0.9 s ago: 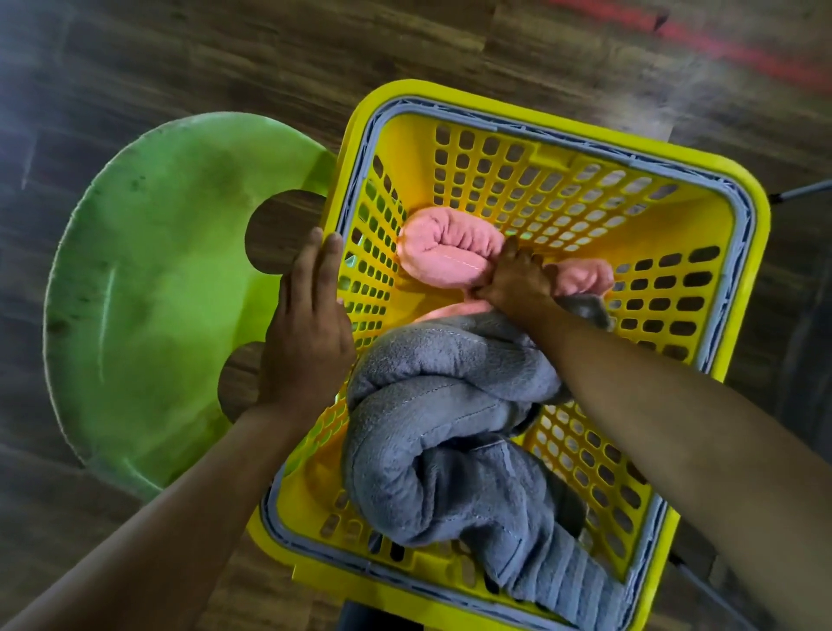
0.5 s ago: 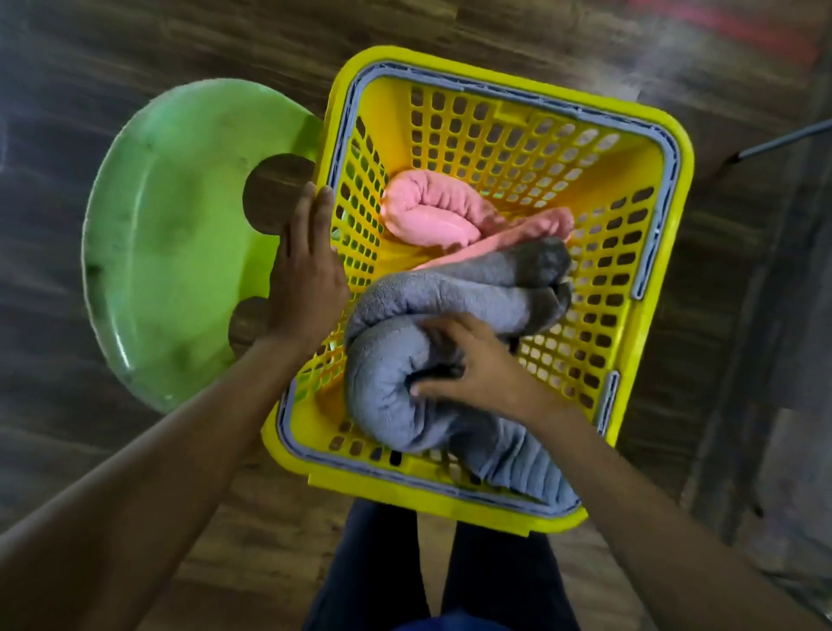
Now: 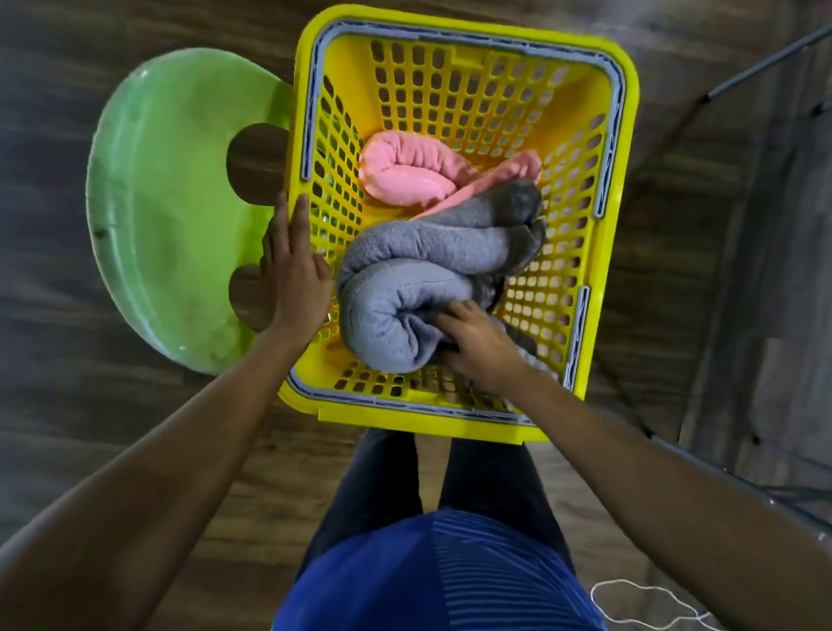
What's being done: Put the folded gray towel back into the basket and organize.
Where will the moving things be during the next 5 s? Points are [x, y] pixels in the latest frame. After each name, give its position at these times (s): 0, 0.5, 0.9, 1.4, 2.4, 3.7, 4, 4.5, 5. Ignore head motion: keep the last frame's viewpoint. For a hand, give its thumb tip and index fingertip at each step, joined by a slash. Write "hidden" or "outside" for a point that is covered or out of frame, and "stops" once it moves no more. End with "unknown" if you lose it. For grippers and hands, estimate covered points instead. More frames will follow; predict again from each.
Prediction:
rolled gray towel with ribbed border: [422, 319] [413, 326] [415, 322] [444, 264] [431, 158] [445, 167] stops
rolled gray towel: [435, 241] [435, 241] [435, 241] [435, 241] [435, 241] [414, 302] [416, 306] [416, 322] [417, 322]
left hand: [315, 255]/[301, 198] [315, 256]/[300, 198] [314, 256]/[302, 197] [311, 260]/[302, 197] [311, 228]/[287, 176] stops
right hand: [440, 354]/[429, 322] [415, 349]/[407, 271] [414, 343]/[416, 280] [444, 285]/[466, 220] [419, 179]/[409, 124] [431, 229]/[442, 222] [436, 226]/[448, 193] [429, 270]/[441, 246] [424, 264]/[424, 255]

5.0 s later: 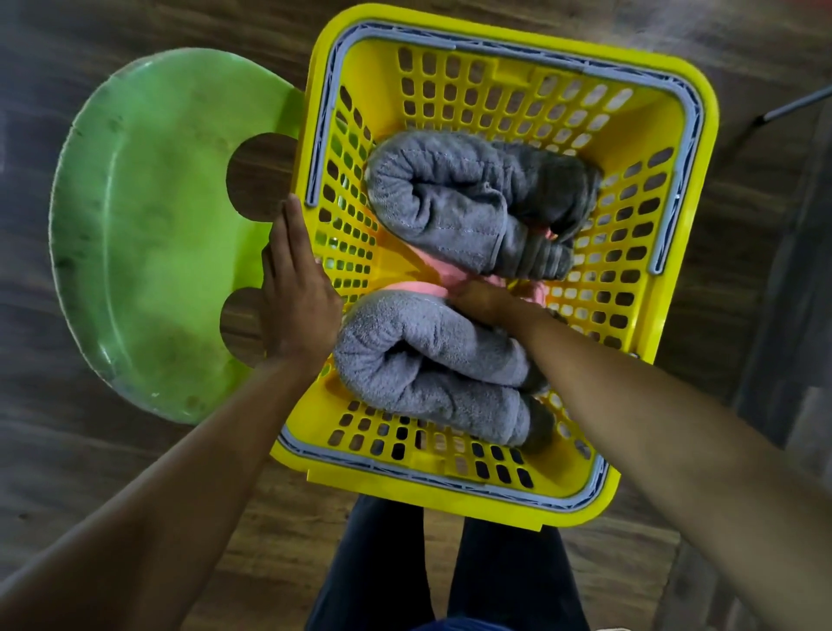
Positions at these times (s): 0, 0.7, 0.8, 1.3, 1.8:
rolled gray towel: [429, 364] [430, 359] [426, 357] [431, 332] [427, 336]
right hand: [441, 298]/[441, 284] [428, 319]/[443, 276] [427, 373]/[455, 290] [442, 364]/[460, 286] [430, 375]/[454, 291]

